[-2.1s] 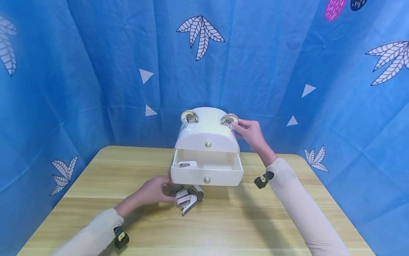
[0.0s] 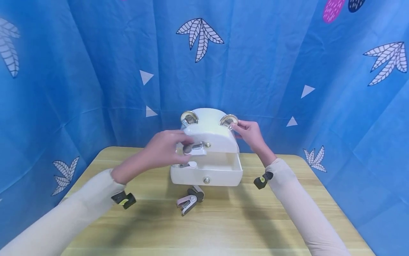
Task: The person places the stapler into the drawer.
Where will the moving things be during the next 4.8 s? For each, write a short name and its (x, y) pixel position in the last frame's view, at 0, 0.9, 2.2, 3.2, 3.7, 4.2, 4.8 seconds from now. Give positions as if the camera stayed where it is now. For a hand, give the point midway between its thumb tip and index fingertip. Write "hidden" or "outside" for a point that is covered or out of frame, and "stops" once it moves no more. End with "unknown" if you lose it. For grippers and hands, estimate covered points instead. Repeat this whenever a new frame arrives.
white and gray mini stapler: (195, 149) (219, 160) (218, 167) (209, 166) stops
left hand: (189, 152) (214, 161) (217, 163) (213, 155) (204, 188) (206, 189) (208, 185)

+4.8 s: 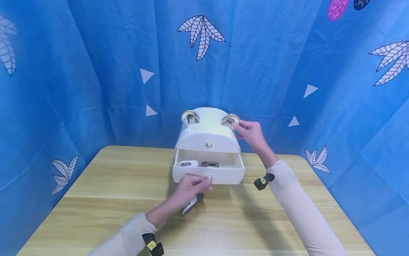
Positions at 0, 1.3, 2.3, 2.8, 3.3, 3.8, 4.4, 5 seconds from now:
white rectangular drawer: (208, 171) (208, 159) stops
left hand: (209, 185) (207, 166) (202, 180) (202, 180) (203, 181) (203, 182) (202, 187) (203, 195)

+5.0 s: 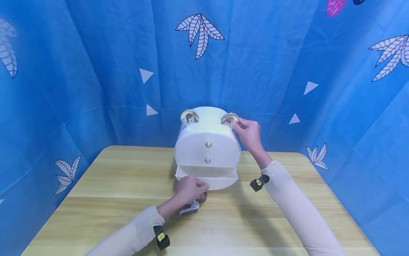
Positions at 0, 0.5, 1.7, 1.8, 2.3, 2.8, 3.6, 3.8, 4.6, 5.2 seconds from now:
pale pink mini stapler: (190, 208) (190, 208) (185, 220) (185, 220) (186, 219) (189, 202) (184, 177) (184, 178) (209, 186) (209, 186)
left hand: (204, 192) (202, 203) (188, 220) (187, 221) (186, 220) (187, 205) (180, 180) (180, 181) (185, 177) (194, 186)

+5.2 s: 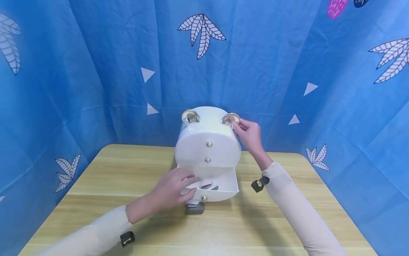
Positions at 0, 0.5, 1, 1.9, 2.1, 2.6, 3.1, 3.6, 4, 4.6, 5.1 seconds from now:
gray mini stapler: (195, 208) (196, 208) (196, 210) (192, 210) (192, 205) (182, 174) (180, 176) (182, 175) (197, 179) stops
left hand: (195, 185) (191, 210) (193, 216) (189, 212) (188, 206) (179, 175) (179, 179) (179, 180) (182, 178) (187, 176) (202, 204)

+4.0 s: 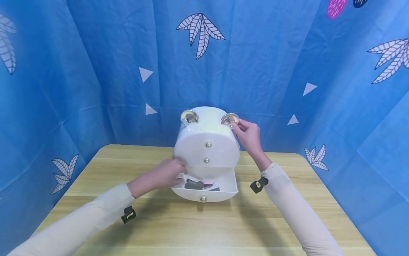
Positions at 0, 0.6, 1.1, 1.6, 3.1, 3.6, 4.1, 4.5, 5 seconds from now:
white curved drawer: (204, 186) (204, 186) (204, 186) (204, 185) (206, 181) (206, 180) (205, 177) (206, 175) (206, 172)
left hand: (181, 178) (187, 177) (201, 205) (203, 208) (206, 194) (207, 194) (206, 188) (206, 182) (206, 178)

